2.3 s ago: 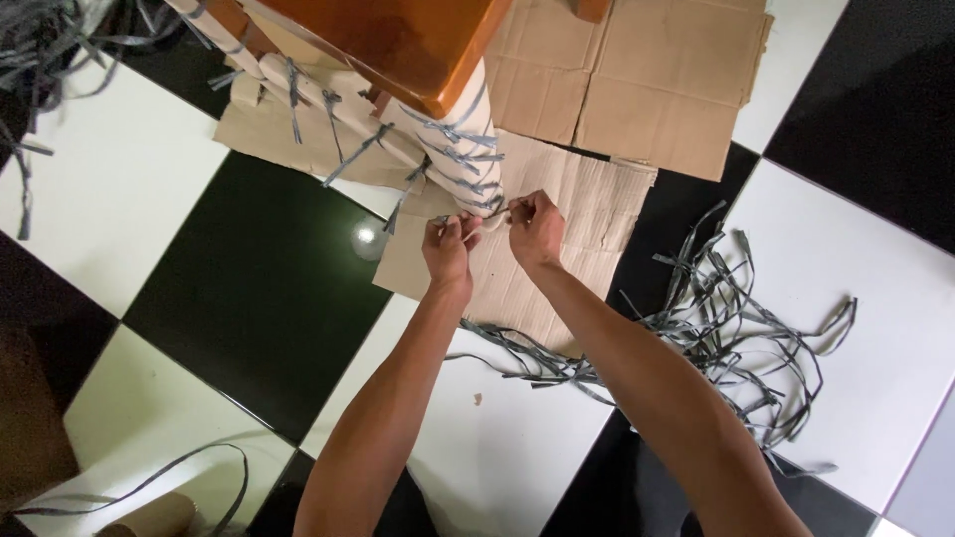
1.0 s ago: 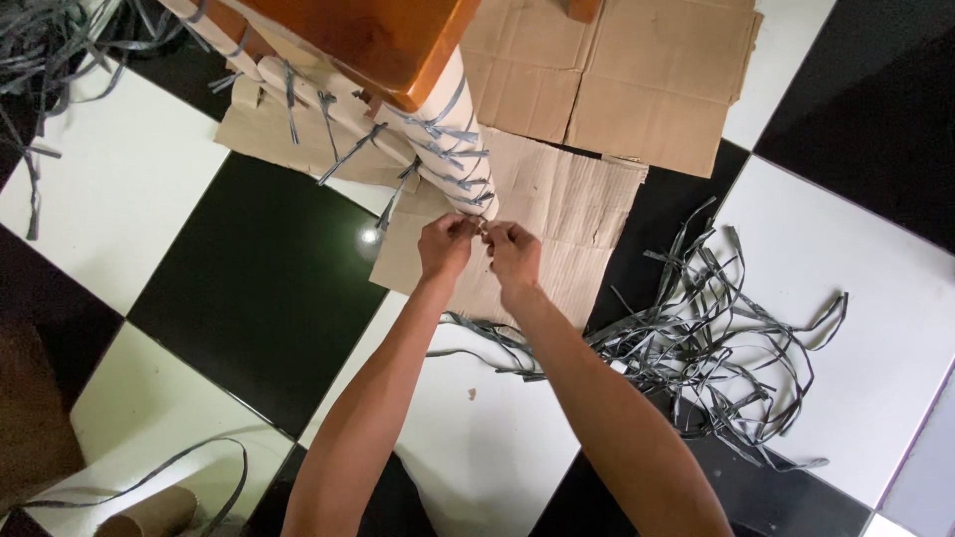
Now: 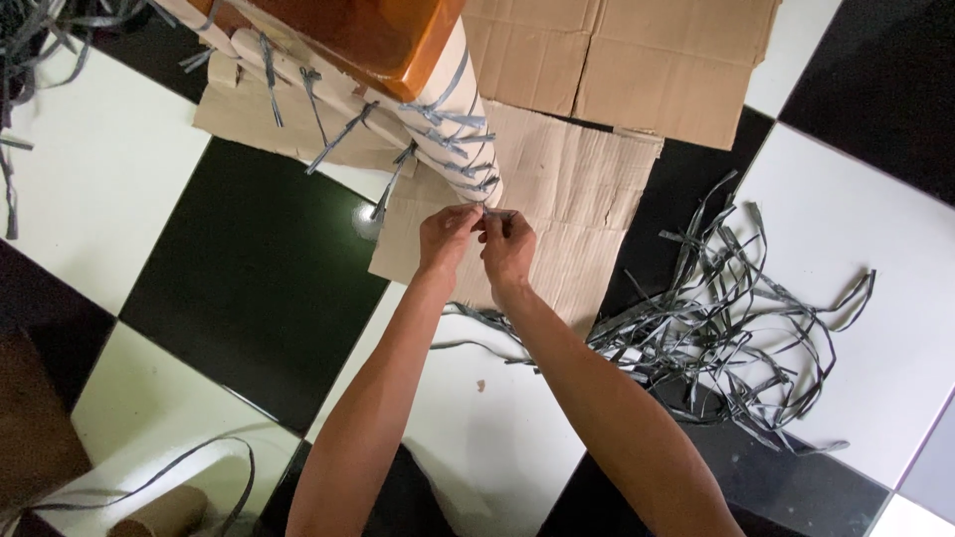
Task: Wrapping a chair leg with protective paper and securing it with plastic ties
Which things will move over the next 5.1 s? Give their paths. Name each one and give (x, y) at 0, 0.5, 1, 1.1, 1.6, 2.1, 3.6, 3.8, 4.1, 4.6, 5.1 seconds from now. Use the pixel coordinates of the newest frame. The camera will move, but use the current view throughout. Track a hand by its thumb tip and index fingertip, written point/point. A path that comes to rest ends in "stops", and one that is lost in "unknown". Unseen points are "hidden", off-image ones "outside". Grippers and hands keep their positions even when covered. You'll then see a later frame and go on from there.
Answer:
bunch of grey plastic ties: (716, 331) (716, 331) (716, 331) (716, 331) (716, 331) (716, 331) (716, 331) (716, 331) (720, 349) (773, 303) (708, 299)
left hand: (483, 209)/(478, 214) (480, 211)/(472, 207) (472, 212)/(470, 208) (469, 210)/(467, 207) (462, 210)/(458, 199) (478, 206)/(476, 204) (569, 329)/(552, 293) (557, 407)/(539, 332) (590, 373)/(595, 355) (602, 358)/(592, 282) (539, 401)/(566, 349)
right hand: (489, 214)/(484, 220) (493, 207)/(483, 208) (495, 207)/(486, 213) (494, 207)/(485, 214) (500, 203)/(493, 212) (490, 213)/(481, 224) (588, 211)/(584, 176) (656, 291)/(631, 240) (641, 401)/(648, 346) (679, 350)/(696, 298) (759, 359)/(823, 349)

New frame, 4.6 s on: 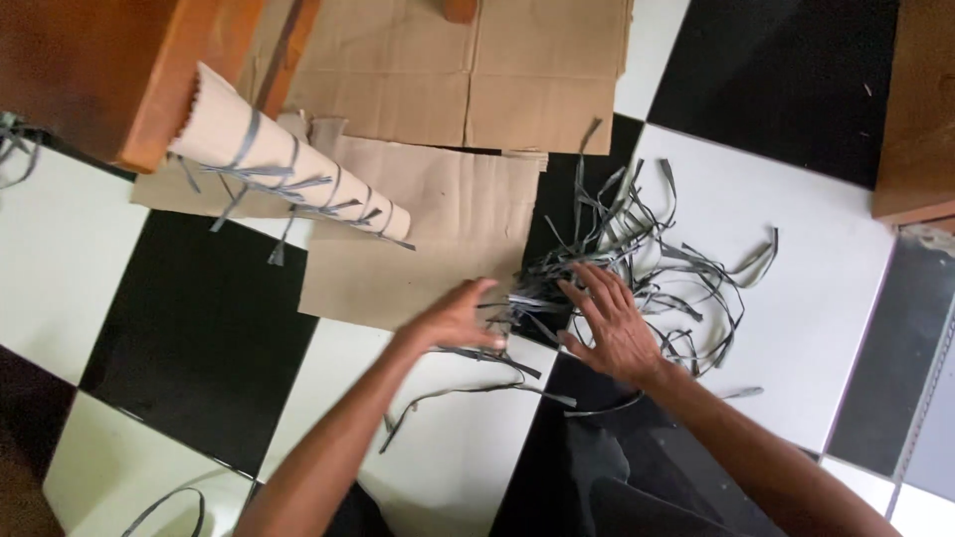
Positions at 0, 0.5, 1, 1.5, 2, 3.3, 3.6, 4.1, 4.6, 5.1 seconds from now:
bunch of grey plastic ties: (619, 276) (601, 287) (590, 263) (563, 261) (561, 263) (618, 246) (580, 304) (553, 284) (580, 202) (664, 161)
left hand: (501, 348)/(493, 284) (477, 404)/(496, 352) (519, 324)/(531, 291) (522, 303)/(502, 254) (583, 296)/(568, 262) (501, 375)/(498, 370) (530, 355)/(523, 352) (567, 244)/(559, 266) (553, 218)/(564, 211) (594, 347)/(559, 278)
right hand: (561, 331)/(561, 281) (655, 335)/(706, 317) (627, 297)/(673, 277) (604, 269)/(639, 241) (548, 265)/(576, 236) (609, 243)/(624, 239) (599, 310)/(606, 284) (540, 293)/(559, 262) (590, 202)/(597, 196) (656, 162)/(660, 150)

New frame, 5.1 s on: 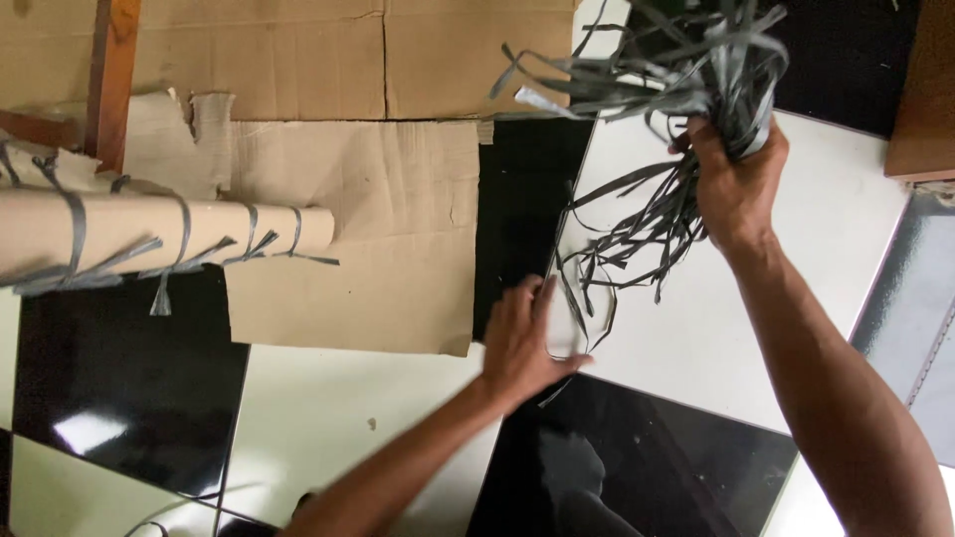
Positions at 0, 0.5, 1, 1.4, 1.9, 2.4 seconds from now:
bunch of grey plastic ties: (701, 119) (626, 216) (556, 233) (630, 222) (659, 195) (672, 201)
left hand: (596, 359)/(551, 275) (573, 294)/(580, 303) (562, 268)/(545, 252) (502, 370)/(490, 367) (499, 352)/(491, 354) (495, 261)/(488, 264)
right hand: (691, 123)/(697, 105) (631, 221)/(640, 201) (553, 274)/(570, 269) (612, 241)/(612, 253) (642, 221)/(634, 227) (650, 234)/(642, 240)

